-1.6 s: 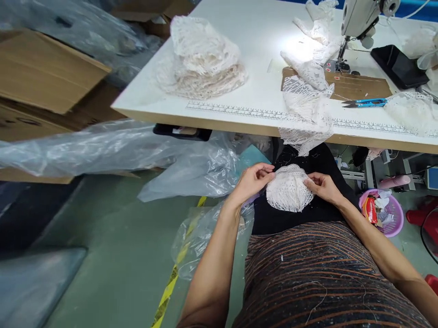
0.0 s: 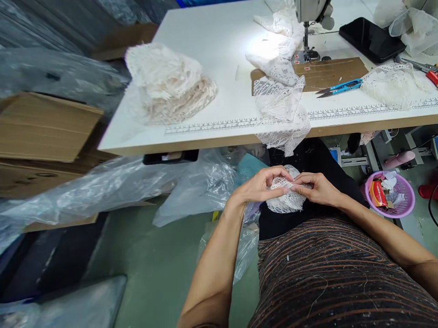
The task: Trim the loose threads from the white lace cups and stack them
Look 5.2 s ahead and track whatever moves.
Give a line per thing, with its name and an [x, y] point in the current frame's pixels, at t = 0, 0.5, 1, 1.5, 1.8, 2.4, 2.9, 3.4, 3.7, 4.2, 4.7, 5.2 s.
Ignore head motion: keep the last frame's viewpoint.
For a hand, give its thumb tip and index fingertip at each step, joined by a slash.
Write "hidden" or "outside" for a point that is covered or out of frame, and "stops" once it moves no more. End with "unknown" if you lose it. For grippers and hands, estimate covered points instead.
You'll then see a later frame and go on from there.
blue thread snips: [341, 87] [341, 87] [341, 87] [341, 87] [335, 89] [336, 106] [305, 192] [291, 172] [281, 180] [278, 183] [288, 157] [294, 169]
white lace cup: [284, 137] [284, 137] [284, 137] [284, 137] [284, 137] [213, 249] [281, 202] [278, 197] [275, 204] [271, 203] [253, 176] [262, 203]
white lace cup: [278, 101] [278, 101] [278, 101] [278, 101] [278, 101] [234, 153] [246, 152] [246, 152] [246, 152] [246, 152] [247, 145] [264, 198]
white lace cup: [276, 70] [276, 70] [276, 70] [276, 70] [276, 70] [238, 103] [251, 108] [251, 108] [251, 108] [251, 108] [251, 108] [257, 124]
left hand: [289, 189]/[293, 185] [284, 185]/[281, 186] [284, 180]/[275, 173] [277, 166]/[275, 163] [291, 153]/[289, 159] [233, 245]/[237, 257] [283, 196]/[282, 184] [280, 193]/[280, 191] [278, 191]/[282, 189] [278, 188]/[280, 191] [268, 164]/[262, 159] [279, 189]/[279, 184]
right hand: [289, 189]/[287, 192] [288, 189]/[280, 192] [288, 183]/[294, 184] [310, 164]/[303, 161] [336, 91]/[323, 85] [318, 115]/[315, 130] [286, 202]/[302, 206] [286, 176]/[286, 185] [273, 175]/[281, 188] [276, 181]/[288, 191] [271, 161]/[284, 167] [277, 171]/[279, 173]

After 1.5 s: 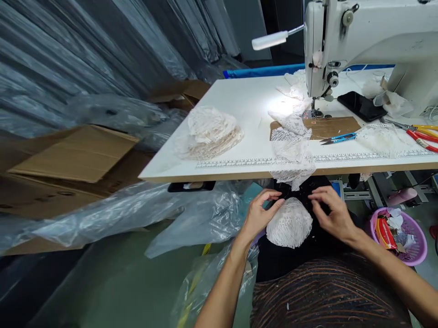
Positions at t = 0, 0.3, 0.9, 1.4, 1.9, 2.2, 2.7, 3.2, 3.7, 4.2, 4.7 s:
blue thread snips: [339, 138] [335, 138] [335, 159] [310, 227] [297, 207] [287, 213] [285, 217] [296, 193] [300, 204] [314, 216] [313, 214]
white lace cup: [293, 176] [293, 176] [238, 278] [288, 238] [285, 232] [282, 239] [278, 237] [263, 209] [271, 237] [285, 233] [289, 227]
white lace cup: [290, 149] [290, 149] [259, 194] [265, 191] [265, 191] [265, 191] [265, 191] [265, 184] [279, 233] [291, 237] [296, 233]
white lace cup: [289, 125] [289, 125] [264, 155] [268, 152] [268, 152] [268, 152] [268, 152] [268, 152] [273, 169] [294, 188] [294, 188]
left hand: [284, 200]/[282, 197] [298, 189]/[295, 193] [244, 280]/[251, 291] [290, 231]/[288, 218] [286, 227]/[286, 225] [285, 225]/[288, 223] [285, 222]/[285, 225] [277, 197]/[272, 192] [286, 224]/[286, 219] [298, 214]/[300, 213] [302, 221]/[300, 209]
right hand: [315, 199]/[308, 197] [335, 140]/[325, 135] [322, 165]/[320, 174] [291, 237]/[306, 243] [293, 211]/[292, 220] [281, 209]/[287, 222] [283, 215]/[293, 225] [281, 197]/[291, 202] [285, 205]/[287, 208] [298, 218]/[310, 230] [296, 224]/[305, 224]

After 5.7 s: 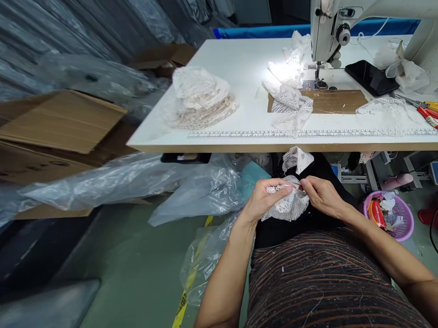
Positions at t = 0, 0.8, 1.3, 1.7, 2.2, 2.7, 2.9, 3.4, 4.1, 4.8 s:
blue thread snips: [299, 186] [322, 131] [342, 124] stops
white lace cup: [283, 200] [283, 200] [278, 204] [273, 200] [283, 206] [283, 205] [282, 204] [280, 205] [282, 205] [284, 206]
white lace cup: [294, 201] [294, 199] [295, 198] [306, 183] [286, 190] [286, 189] [285, 189] [283, 192] stops
left hand: [294, 188]/[295, 190] [300, 194]/[299, 195] [277, 173]/[291, 185] [286, 197]/[283, 186] [291, 203]/[284, 204] [290, 202]/[288, 206] [287, 201]/[284, 203] [283, 207]/[282, 207] [281, 203]/[272, 206] [285, 202]/[277, 190]
right hand: [299, 179]/[302, 194] [329, 130]/[319, 123] [297, 191]/[293, 189] [307, 168]/[309, 168] [290, 203]/[286, 207] [282, 225]/[284, 211] [288, 206]/[284, 208] [285, 211]/[276, 215] [286, 206]/[290, 210] [291, 199]/[291, 193]

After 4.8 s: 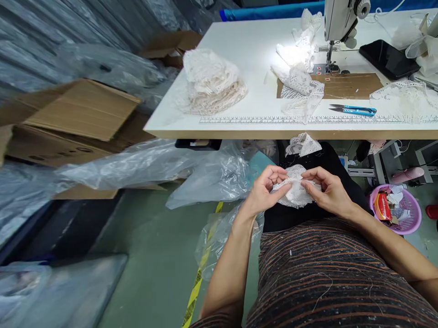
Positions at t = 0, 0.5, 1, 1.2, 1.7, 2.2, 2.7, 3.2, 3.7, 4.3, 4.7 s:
blue thread snips: [355, 110] [355, 110] [355, 110] [355, 110] [355, 110] [355, 110] [355, 110] [349, 106] [325, 149] [340, 174] hidden
white lace cup: [304, 145] [304, 145] [304, 145] [304, 145] [304, 145] [304, 145] [288, 194] [295, 189] [294, 189] [296, 186] [298, 186]
white lace cup: [301, 103] [301, 103] [301, 103] [301, 103] [301, 103] [301, 103] [287, 144] [291, 143] stops
white lace cup: [296, 79] [296, 79] [296, 79] [296, 79] [296, 79] [296, 79] [286, 106] stops
flat white lace piece: [404, 101] [404, 101] [404, 101] [404, 101] [404, 101] [404, 101] [404, 101] [404, 101] [357, 147] [326, 177] [420, 94]
left hand: [294, 187]/[286, 177] [281, 183]/[281, 175] [277, 181]/[280, 179] [276, 179]/[278, 178] [282, 190]/[286, 182] [306, 154]/[306, 154] [284, 175]/[290, 172] [297, 180]/[295, 175] [295, 178]/[297, 178] [295, 174]/[296, 175] [305, 176]/[303, 176]
right hand: [300, 184]/[300, 179] [310, 172]/[311, 171] [313, 174]/[314, 173] [321, 166]/[319, 164] [323, 155]/[317, 157] [310, 147]/[309, 142] [291, 190]/[286, 196] [342, 107]/[344, 109] [321, 144]/[327, 144] [332, 174]/[333, 175] outside

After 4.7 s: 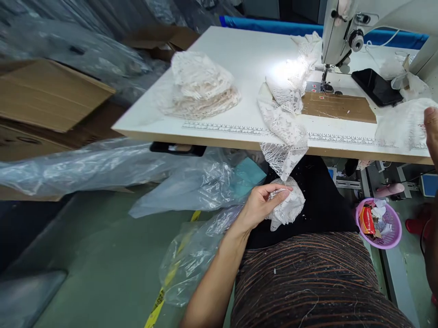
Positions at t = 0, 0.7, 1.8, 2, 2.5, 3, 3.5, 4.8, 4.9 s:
blue thread snips: hidden hidden [311, 196] [314, 212] [306, 191] hidden hidden [365, 116] [365, 116]
white lace cup: [286, 202] [281, 206] [268, 203] [268, 206] [278, 205] [275, 206] [276, 206] [271, 203] [272, 206]
white lace cup: [283, 158] [283, 158] [288, 185] [293, 215] [295, 209] [291, 211] [291, 209] [313, 182] [305, 184]
white lace cup: [282, 121] [282, 121] [283, 148] [283, 163] [297, 163] stops
white lace cup: [287, 96] [287, 96] [287, 96] [290, 120] stops
left hand: [294, 193]/[292, 192] [285, 195]/[287, 195] [297, 216]/[295, 220] [287, 201]/[288, 192] [294, 194]/[293, 196] [293, 193]/[294, 194] [294, 194]/[293, 195] [278, 200]/[278, 179] [280, 203]/[281, 184]
right hand: [428, 108]/[436, 99] [285, 183]/[291, 197] [298, 196]/[299, 200] [301, 216]/[298, 221] [304, 188]/[300, 203] [297, 184]/[296, 198] [314, 171]/[312, 184] [313, 170]/[311, 163] [306, 174]/[302, 173]

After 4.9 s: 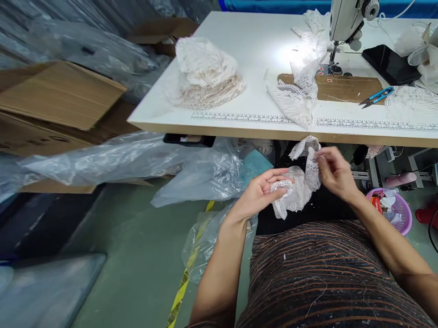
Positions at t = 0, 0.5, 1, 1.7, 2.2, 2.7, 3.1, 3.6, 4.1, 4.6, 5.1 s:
blue thread snips: [378, 97] [378, 97] [378, 97] [378, 97] [378, 97] [378, 97] [378, 97] [378, 97] [378, 97] [361, 97] [305, 172]
white lace cup: [282, 192] [290, 191] [290, 191] [290, 191] [296, 192] [289, 191] [289, 193] [289, 193] hidden hidden hidden
white lace cup: [313, 170] [295, 177] [294, 177] [294, 177] hidden hidden hidden hidden hidden hidden hidden
white lace cup: [304, 147] [304, 147] [304, 147] [304, 147] [304, 147] [304, 147] [304, 147] [298, 156] [292, 211] [291, 194] [289, 194]
white lace cup: [292, 104] [292, 104] [292, 104] [292, 104] [292, 104] [292, 104] [292, 104] [292, 104] [289, 163] [294, 154] [294, 154]
left hand: [290, 190]/[290, 171] [292, 187]/[292, 183] [289, 189]/[286, 190] [291, 185]/[278, 178] [287, 194]/[287, 174] [280, 185]/[280, 179] [279, 175]/[279, 171] [287, 162]/[293, 158] [294, 193]/[296, 192] [293, 182]/[294, 178] [293, 181]/[294, 181]
right hand: [315, 161]/[310, 159] [293, 191]/[294, 195] [294, 195]/[293, 197] [294, 182]/[304, 184] [305, 169]/[305, 166] [307, 174]/[307, 171] [316, 172]/[316, 174] [297, 153]/[295, 157] [307, 195]/[302, 199] [361, 100]/[355, 100] [302, 172]/[302, 181]

